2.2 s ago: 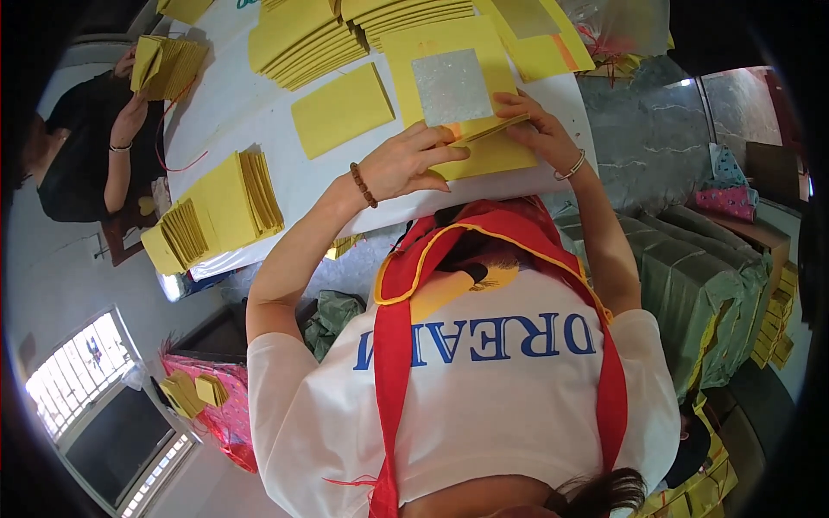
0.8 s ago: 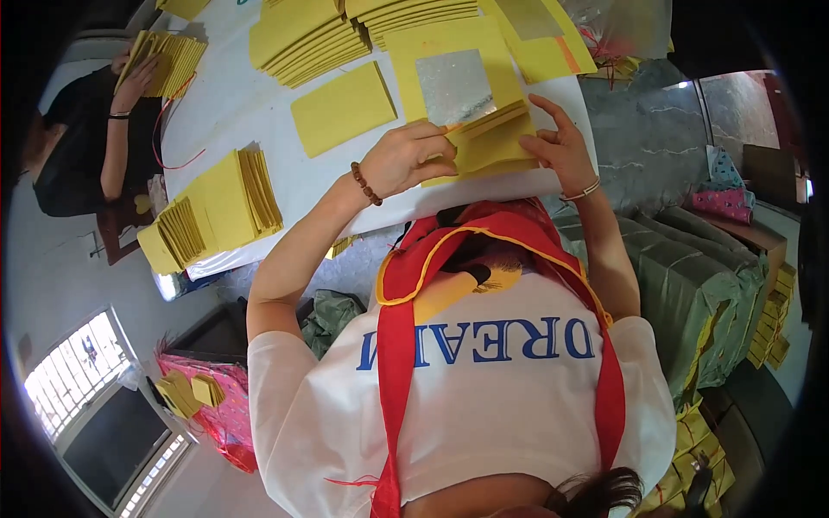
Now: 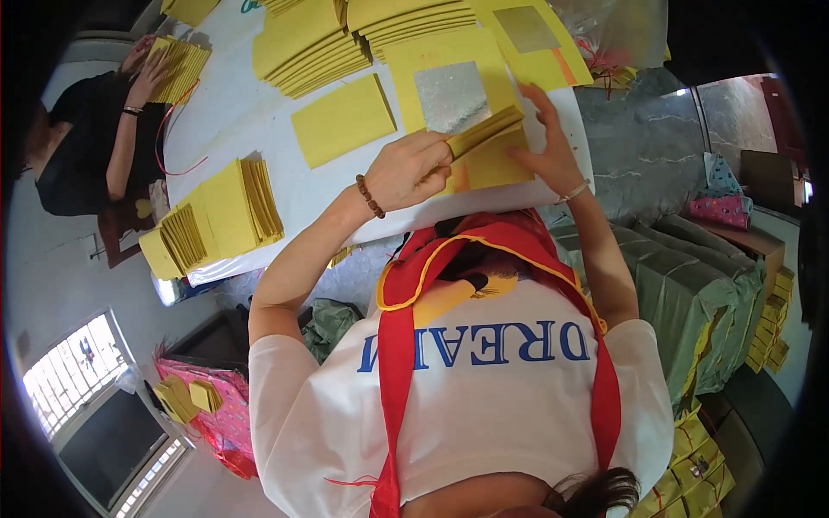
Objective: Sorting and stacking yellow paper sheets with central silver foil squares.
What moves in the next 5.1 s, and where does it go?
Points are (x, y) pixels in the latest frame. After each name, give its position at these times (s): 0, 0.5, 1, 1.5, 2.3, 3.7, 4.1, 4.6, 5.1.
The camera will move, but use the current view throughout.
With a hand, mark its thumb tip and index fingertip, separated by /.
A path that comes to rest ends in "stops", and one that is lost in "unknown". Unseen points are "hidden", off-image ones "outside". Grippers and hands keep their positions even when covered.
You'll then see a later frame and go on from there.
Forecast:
yellow paper bunch with silver foil square: (453, 95) (453, 97) (454, 99) (454, 97) (460, 132) (456, 120) (456, 121) (453, 106) (454, 112)
left hand: (442, 172)/(439, 164) (434, 168)/(434, 130) (438, 171)/(445, 134) (433, 150)/(441, 135) (430, 182)/(434, 170) (421, 140)/(407, 133) (421, 139)/(406, 131) (473, 176)/(476, 120) (484, 198)/(486, 139)
right hand: (516, 137)/(524, 96) (516, 141)/(511, 123) (509, 150)/(505, 113) (508, 134)/(501, 120) (515, 174)/(506, 159) (498, 136)/(502, 113) (497, 135)/(501, 112) (498, 133)/(501, 112) (482, 184)/(483, 146)

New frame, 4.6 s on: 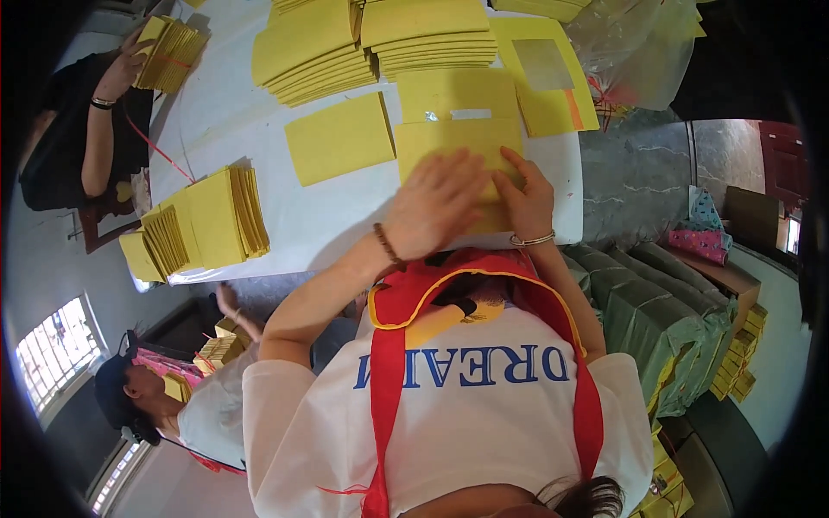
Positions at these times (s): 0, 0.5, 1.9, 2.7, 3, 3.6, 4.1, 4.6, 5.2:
yellow paper bunch with silver foil square: (460, 150) (459, 156) (337, 136) stops
left hand: (468, 218)/(480, 167) (474, 238)/(485, 180) (338, 166)/(338, 135) (349, 169)/(357, 145) (351, 168)/(359, 145) (429, 206)/(404, 164) (440, 232)/(441, 193) (440, 221)/(441, 212) (436, 207)/(435, 207)
right hand: (497, 175)/(503, 152) (475, 225)/(481, 189) (535, 191)/(534, 168) (532, 188)/(530, 168) (530, 188)/(530, 167) (535, 165)/(525, 135) (536, 180)/(520, 158) (539, 182)/(508, 182) (542, 181)/(508, 178)

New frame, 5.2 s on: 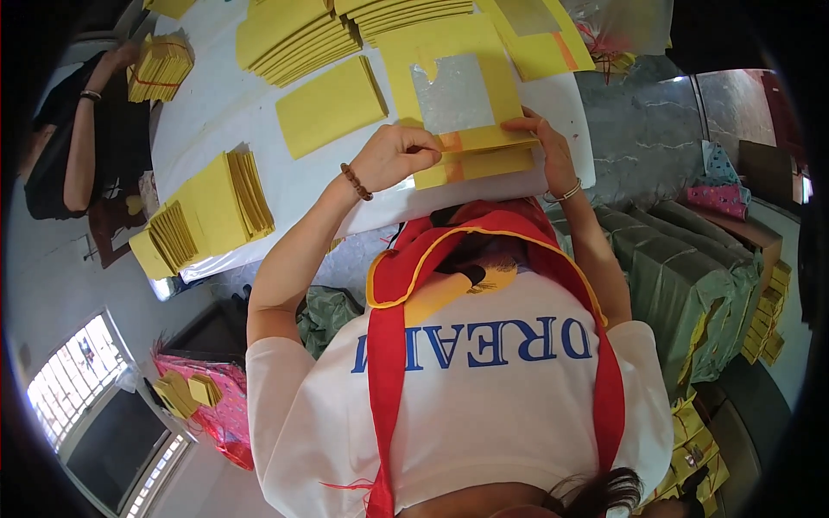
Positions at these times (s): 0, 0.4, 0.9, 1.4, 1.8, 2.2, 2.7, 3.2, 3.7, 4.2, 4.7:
yellow paper bunch with torn silver foil square: (453, 95) (454, 92) (460, 110) (454, 106) (453, 105) (452, 103) (454, 102) (450, 101) (329, 95) (332, 104) (328, 104)
left hand: (434, 158)/(434, 159) (432, 152)/(434, 147) (404, 151)/(434, 128) (410, 129)/(410, 131) (410, 117)/(405, 126) (414, 112)/(395, 88) (466, 128)/(460, 88) (463, 140)/(472, 107) (333, 122)/(338, 82) (338, 133)/(346, 96) (363, 132)/(350, 97)
right hand: (542, 121)/(508, 124) (510, 143)/(507, 119) (514, 145)/(515, 117) (503, 125)/(504, 103) (499, 113)/(503, 89) (499, 113)/(504, 89) (491, 146)/(496, 112) (513, 146)/(506, 122) (532, 134)/(525, 120) (528, 133)/(523, 118) (499, 180)/(487, 150)

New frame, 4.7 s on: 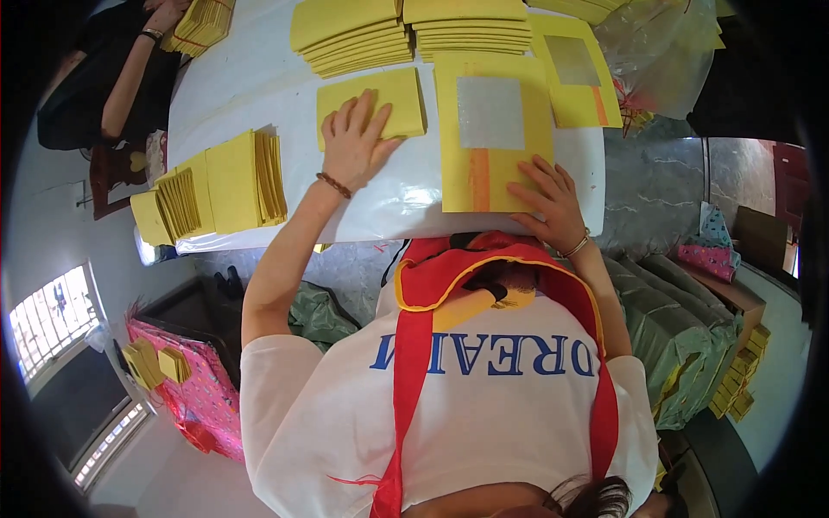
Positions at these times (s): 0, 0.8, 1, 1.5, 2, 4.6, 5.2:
left hand: (396, 142)/(392, 106) (465, 203)/(472, 191) (467, 185)/(472, 177) (464, 200)/(480, 192) (462, 213)/(477, 194) (466, 212)/(487, 189) (469, 184)/(484, 164)
right hand: (517, 215)/(512, 186) (519, 212)/(522, 181) (526, 206)/(528, 171) (536, 191)/(533, 164) (539, 184)/(534, 164) (537, 175)/(536, 157) (533, 178)/(538, 148)

